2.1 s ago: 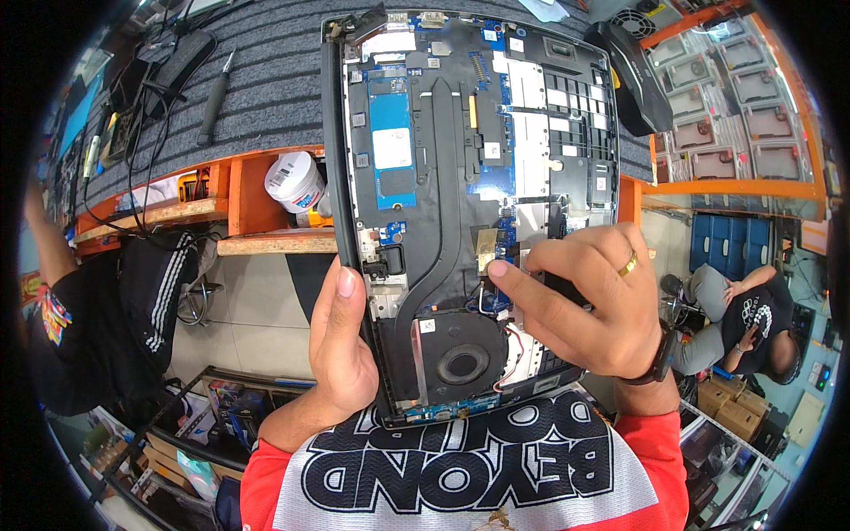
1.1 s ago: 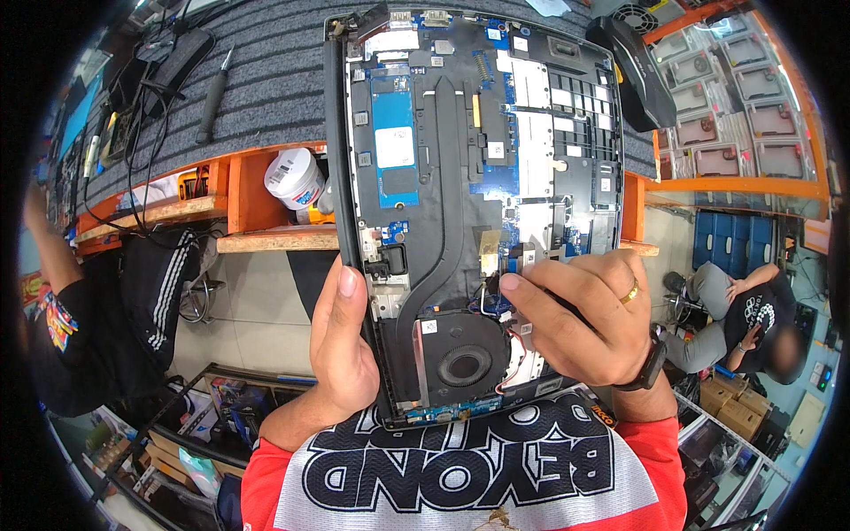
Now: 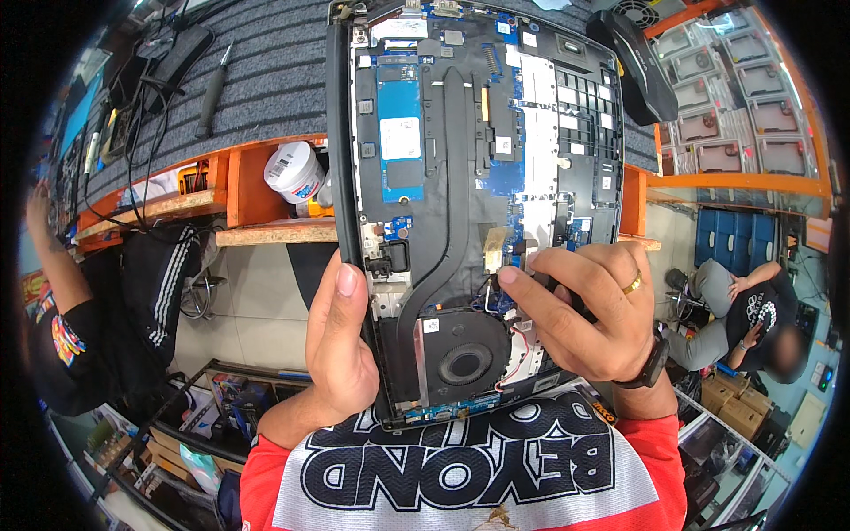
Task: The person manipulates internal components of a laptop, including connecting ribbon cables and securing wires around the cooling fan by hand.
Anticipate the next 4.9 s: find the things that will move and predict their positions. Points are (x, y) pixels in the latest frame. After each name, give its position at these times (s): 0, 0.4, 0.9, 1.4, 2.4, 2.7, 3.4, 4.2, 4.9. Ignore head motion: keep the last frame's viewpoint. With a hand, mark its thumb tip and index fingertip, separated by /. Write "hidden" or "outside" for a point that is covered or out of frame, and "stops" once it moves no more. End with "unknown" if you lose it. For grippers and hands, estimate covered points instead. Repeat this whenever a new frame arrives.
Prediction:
open laptop with exposed motherboard: (491, 202) (496, 204) (496, 203) (496, 203) (510, 217) (509, 217) (467, 178) (435, 79) (407, 75)
white and black antenna cable: (487, 295) (491, 298) (490, 295) (489, 295) (496, 314) (495, 313) (471, 271) (493, 94) (449, 79)
red and black fan wire: (523, 346) (525, 349) (528, 348) (528, 347) (529, 359) (529, 359) (521, 319) (531, 85) (488, 62)
left hand: (331, 258)/(392, 220) (331, 261)/(394, 222) (344, 256)/(400, 224) (339, 253)/(412, 223) (349, 287)/(406, 228) (342, 283)/(400, 231) (314, 259)/(364, 213) (445, 161)/(462, 178) (424, 138)/(451, 167)
right hand: (541, 310)/(516, 273) (538, 312)/(512, 275) (538, 314)/(516, 277) (543, 310)/(508, 281) (544, 318)/(515, 296) (548, 316)/(516, 293) (646, 202)/(651, 165) outside/(474, 5) (424, 1)/(427, 6)

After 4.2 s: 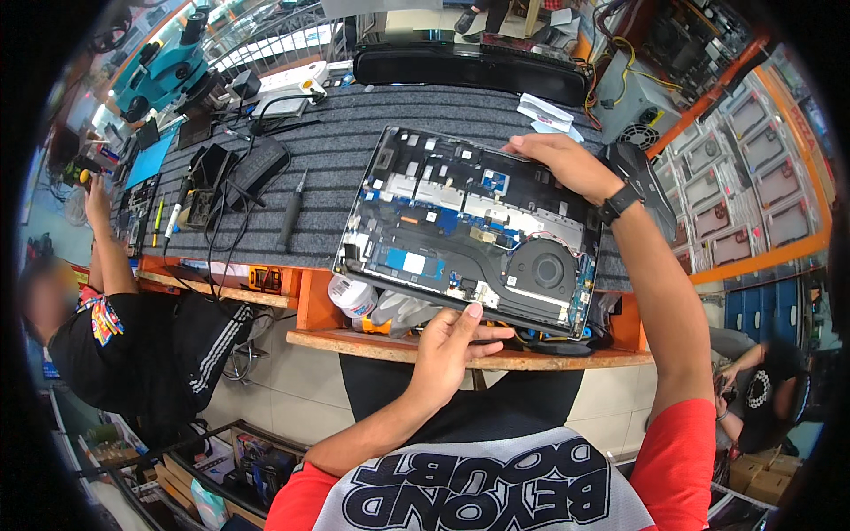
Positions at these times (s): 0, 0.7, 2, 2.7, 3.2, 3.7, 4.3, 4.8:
open laptop with exposed motherboard: (470, 228) (449, 220) (434, 219) stops
white and black antenna cable: (514, 244) (481, 228) stops
red and black fan wire: (545, 235) (512, 212) hidden hidden hidden hidden hidden hidden
left hand: (474, 303)/(488, 314) (459, 283)/(481, 302) (355, 168)/(360, 162) (354, 174)/(359, 163) (358, 174)/(363, 163) (363, 176)/(365, 166) stops
right hand: (515, 139)/(502, 153) (462, 152)/(465, 150) (495, 247)/(484, 225) (500, 251)/(482, 226) stops

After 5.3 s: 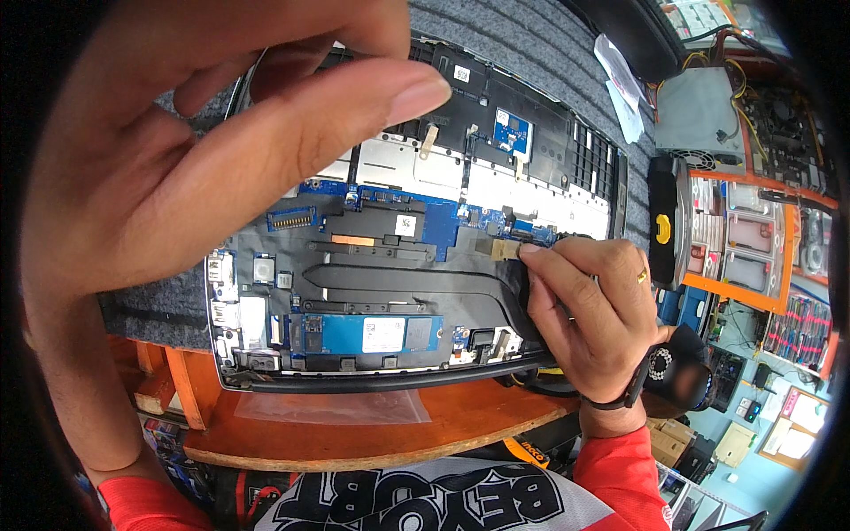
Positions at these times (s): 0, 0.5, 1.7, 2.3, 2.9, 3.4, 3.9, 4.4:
left hand: (290, 117)/(316, 61) (291, 104)/(321, 65) (290, 106)/(319, 64) (332, 102)/(361, 64) (345, 103)/(372, 66) (324, 124)/(351, 86) (338, 119)/(364, 82) (324, 106)/(349, 72)
right hand: (535, 281)/(532, 249) (535, 277)/(532, 245) (548, 283)/(541, 260) (550, 291)/(541, 259) (545, 298)/(536, 262) (540, 297)/(534, 264) (542, 302)/(532, 264) (539, 307)/(532, 261)

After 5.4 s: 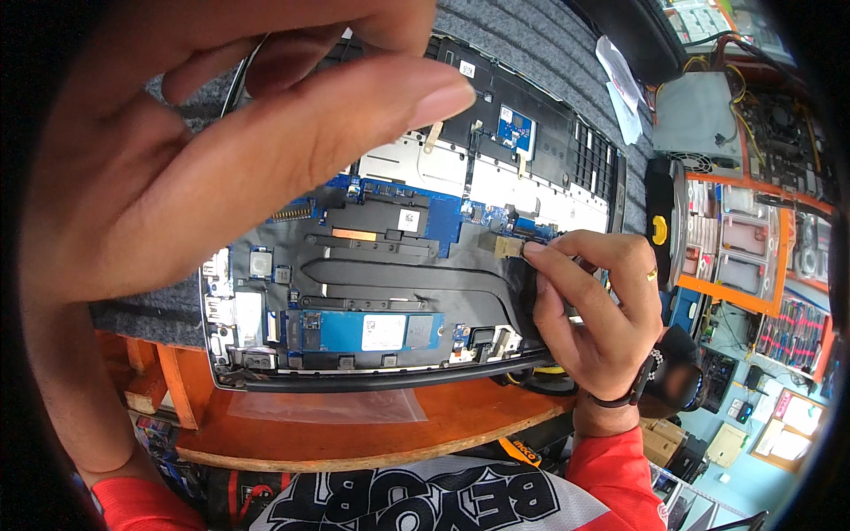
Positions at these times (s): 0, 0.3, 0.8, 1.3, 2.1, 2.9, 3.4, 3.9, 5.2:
red and black fan wire: hidden hidden hidden hidden (561, 257) (556, 245) (549, 246) (546, 247) hidden
left hand: (339, 84)/(364, 51) (304, 81)/(328, 47) (302, 94)/(327, 55) (298, 102)/(320, 61) (297, 133)/(314, 83) (287, 137)/(314, 86) (277, 135)/(303, 85) (277, 135)/(303, 85) (279, 143)/(306, 89)
right hand: (547, 282)/(538, 249) (545, 281)/(535, 249) (572, 262)/(501, 242) (571, 284)/(525, 252) (570, 271)/(573, 242) (577, 254)/(572, 234) (570, 258)/(564, 240) (569, 262)/(556, 243) (555, 263)/(562, 247)

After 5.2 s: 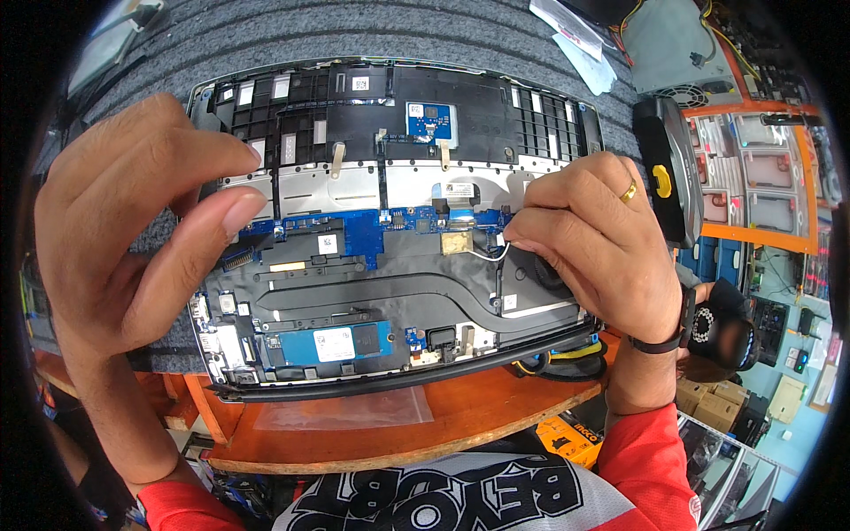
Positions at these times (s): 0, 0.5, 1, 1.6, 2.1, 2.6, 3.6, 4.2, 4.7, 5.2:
red and black fan wire: hidden hidden hidden (524, 225) (534, 216) (575, 211) (561, 200) (561, 212) (533, 201) (526, 200)
left hand: (212, 216)/(218, 168) (212, 216)/(217, 167) (211, 180)/(210, 145) (143, 176)/(135, 171) (156, 157)/(147, 159) (521, 235)/(547, 183) (540, 187)/(547, 169) (524, 210)/(541, 199) (500, 213)/(507, 194) (483, 226)/(496, 190)
right hand: (528, 246)/(527, 227) (525, 244)/(525, 228) (531, 251)/(523, 232) (552, 238)/(537, 209) (563, 219)/(547, 203) (627, 193)/(619, 175) (586, 232)/(585, 220) (586, 234)/(587, 226) (581, 231)/(569, 211) (579, 227)/(569, 204)

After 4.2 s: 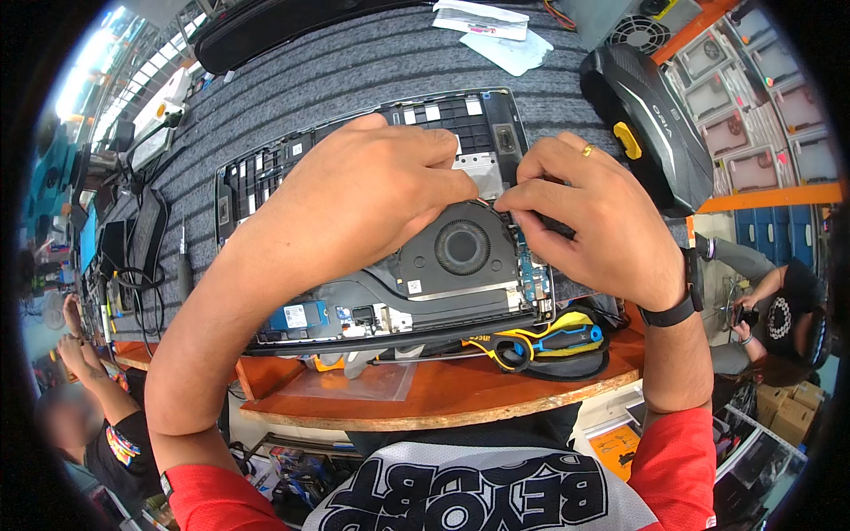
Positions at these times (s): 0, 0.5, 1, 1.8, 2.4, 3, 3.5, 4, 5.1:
red and black fan wire: (483, 202) (451, 198) (442, 198) (419, 206) (420, 205) (425, 208) (420, 212) (420, 212) (406, 223)
left hand: (440, 208)/(458, 194) (418, 214)/(426, 197) (404, 227)/(411, 196) (384, 255)/(382, 225) (389, 239)/(390, 226) (384, 249)/(408, 222) (380, 253)/(401, 226) (388, 257)/(401, 234) (386, 242)/(382, 228)
right hand: (525, 218)/(521, 210) (522, 216)/(493, 199) (518, 213)/(488, 192) (499, 222)/(452, 197) (504, 217)/(448, 197) (493, 219)/(450, 197) (489, 224)/(446, 203) (487, 224)/(444, 203) (434, 240)/(427, 227)

